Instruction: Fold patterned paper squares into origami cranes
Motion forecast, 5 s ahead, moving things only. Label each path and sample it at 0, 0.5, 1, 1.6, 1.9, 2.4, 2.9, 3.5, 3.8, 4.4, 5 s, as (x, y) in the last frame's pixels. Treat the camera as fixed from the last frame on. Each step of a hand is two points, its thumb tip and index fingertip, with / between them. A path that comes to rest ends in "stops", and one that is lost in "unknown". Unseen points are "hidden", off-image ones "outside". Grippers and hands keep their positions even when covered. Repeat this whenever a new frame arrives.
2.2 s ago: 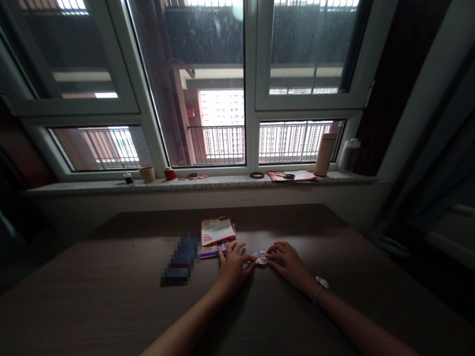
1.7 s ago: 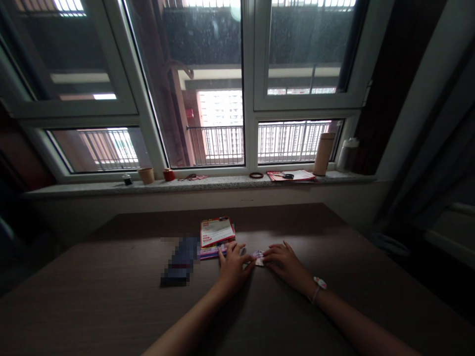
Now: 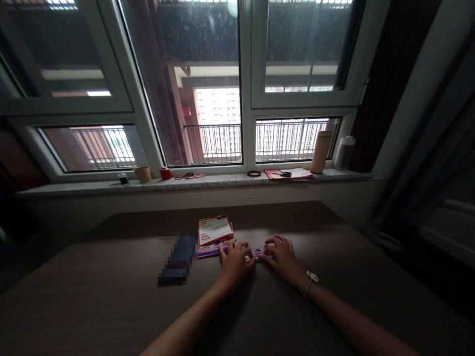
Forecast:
left hand: (255, 260)/(252, 261) (254, 260)/(253, 258) (256, 259)/(253, 259) (256, 259)/(253, 259) (256, 260)/(253, 259) (257, 260)/(256, 252) stops

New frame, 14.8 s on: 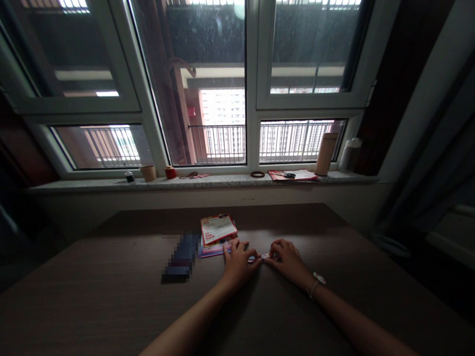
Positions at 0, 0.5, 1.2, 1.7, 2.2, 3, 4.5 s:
left hand: (260, 260)/(258, 258) (259, 262)/(258, 259) (255, 262)/(258, 258) (254, 263)/(258, 258) (256, 265)/(258, 257) (255, 260)/(257, 260) (262, 262)/(265, 251)
right hand: (266, 260)/(271, 257) (266, 260)/(269, 256) (270, 259)/(268, 255) (275, 260)/(269, 256) (271, 260)/(269, 257) (268, 261)/(264, 257) (269, 250)/(267, 251)

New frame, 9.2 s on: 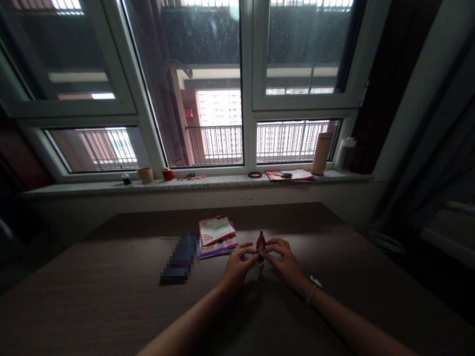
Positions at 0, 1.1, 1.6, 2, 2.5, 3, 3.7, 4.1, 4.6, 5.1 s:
right hand: (264, 253)/(263, 254) (264, 254)/(263, 255) (264, 254)/(264, 254) (267, 250)/(264, 248) (263, 255)/(261, 255) (268, 255)/(274, 258) (265, 252)/(270, 255) (264, 255)/(266, 254) stops

